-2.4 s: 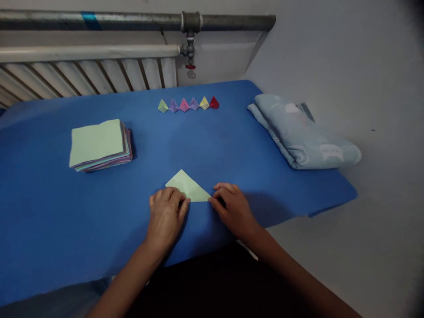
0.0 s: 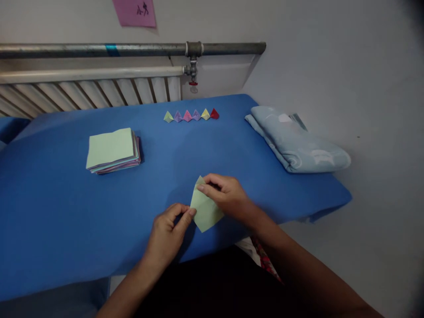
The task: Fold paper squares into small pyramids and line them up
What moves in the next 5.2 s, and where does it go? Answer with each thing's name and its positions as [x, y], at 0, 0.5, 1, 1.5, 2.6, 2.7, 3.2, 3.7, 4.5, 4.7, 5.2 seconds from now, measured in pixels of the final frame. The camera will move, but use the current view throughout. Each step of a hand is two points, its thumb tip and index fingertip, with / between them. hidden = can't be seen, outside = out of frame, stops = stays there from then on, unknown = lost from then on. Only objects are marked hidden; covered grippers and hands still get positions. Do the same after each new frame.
light green folded paper: [206, 207] [203, 218] [201, 213] [202, 214] [199, 206] [199, 207] [199, 206] [199, 206] [199, 207] [200, 207] [200, 177]
left hand: [193, 209]/[195, 219] [190, 211]/[197, 209] [192, 212]/[197, 213] [196, 231]/[198, 218] [195, 216]/[195, 215] [195, 215]/[194, 216] [195, 212]/[191, 215] [190, 212]/[186, 213] [187, 223]/[199, 213] [184, 219]/[194, 212] [194, 181]/[191, 178]
right hand: [199, 185]/[201, 193] [190, 194]/[184, 190] [214, 217]/[202, 203] [222, 218]/[212, 217] [220, 215]/[219, 218] [220, 214]/[219, 218] [220, 211]/[220, 217] [222, 211]/[222, 217] [214, 213]/[210, 205] [218, 215]/[215, 216] [210, 187]/[210, 186]

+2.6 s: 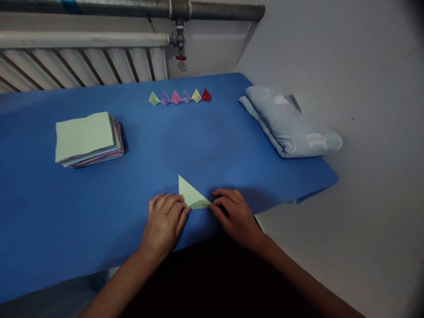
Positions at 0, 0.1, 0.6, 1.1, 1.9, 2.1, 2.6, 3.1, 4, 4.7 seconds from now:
light green folded paper: [191, 197] [191, 197] [191, 197] [191, 197] [191, 197] [192, 198] [191, 167] [170, 129] [178, 136] [184, 140]
left hand: [187, 207]/[187, 206] [187, 206]/[187, 207] [187, 203]/[183, 206] [182, 204]/[178, 205] [179, 215]/[191, 204] [175, 210]/[187, 203] [184, 171]/[181, 168] [163, 128]/[162, 133] [168, 130]/[168, 139] [174, 133]/[175, 133]
right hand: [214, 204]/[212, 207] [213, 203]/[213, 207] [213, 201]/[213, 207] [215, 201]/[215, 206] [207, 203]/[203, 194] [211, 205]/[208, 205] [202, 177]/[203, 176] [185, 113]/[186, 120] [182, 132]/[182, 120] [179, 137]/[178, 136]

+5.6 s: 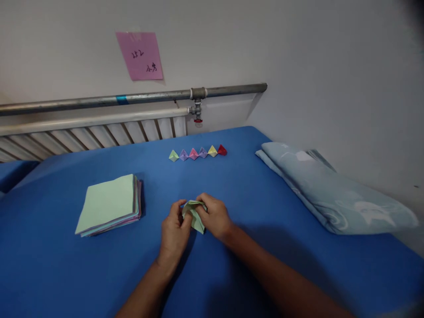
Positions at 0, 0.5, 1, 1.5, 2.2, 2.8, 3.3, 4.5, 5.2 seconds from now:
light green folded paper: [195, 216] [190, 219] [190, 212] [192, 210] [192, 218] [189, 224] [195, 214] [194, 224] [193, 225]
left hand: [192, 212]/[188, 202] [187, 212]/[186, 204] [185, 212]/[182, 203] [181, 205]/[184, 201] [190, 208]/[184, 199] [186, 203]/[186, 213] [191, 209]/[190, 210] [187, 219]/[195, 218] [179, 227]/[193, 215]
right hand: [198, 205]/[195, 206] [193, 213]/[185, 212] [198, 208]/[188, 203] [200, 204]/[192, 202] [193, 207]/[196, 212] [191, 209]/[197, 217] [197, 207]/[196, 200] [203, 216]/[197, 217] [202, 230]/[195, 226]

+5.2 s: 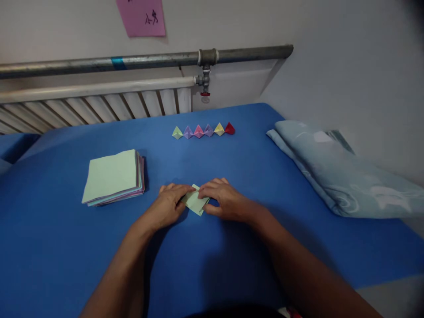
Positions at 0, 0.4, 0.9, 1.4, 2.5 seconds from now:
left hand: [183, 202]/[196, 191] [189, 207]/[194, 196] [189, 201]/[192, 198] [186, 196]/[187, 200] [184, 196]/[181, 201]
right hand: [205, 206]/[199, 202] [207, 196]/[204, 198] [208, 193]/[206, 198] [209, 192]/[208, 197] [207, 192]/[210, 196]

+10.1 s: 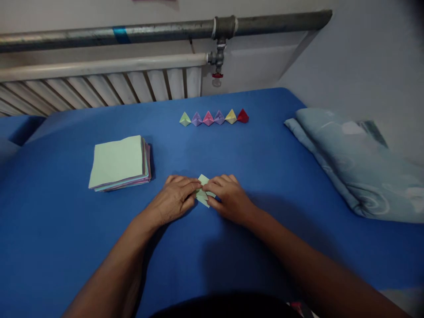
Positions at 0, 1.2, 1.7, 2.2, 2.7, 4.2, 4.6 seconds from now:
left hand: [195, 194]/[204, 188] [194, 189]/[195, 191] [193, 186]/[192, 189] [194, 185]/[192, 189] [194, 185]/[191, 190] [197, 181]/[207, 176] [198, 184]/[192, 184]
right hand: [207, 195]/[202, 193] [205, 188]/[205, 190] [204, 188]/[207, 189] [203, 187]/[202, 189] [204, 186]/[199, 184] [226, 168]/[219, 165] [228, 167]/[222, 165]

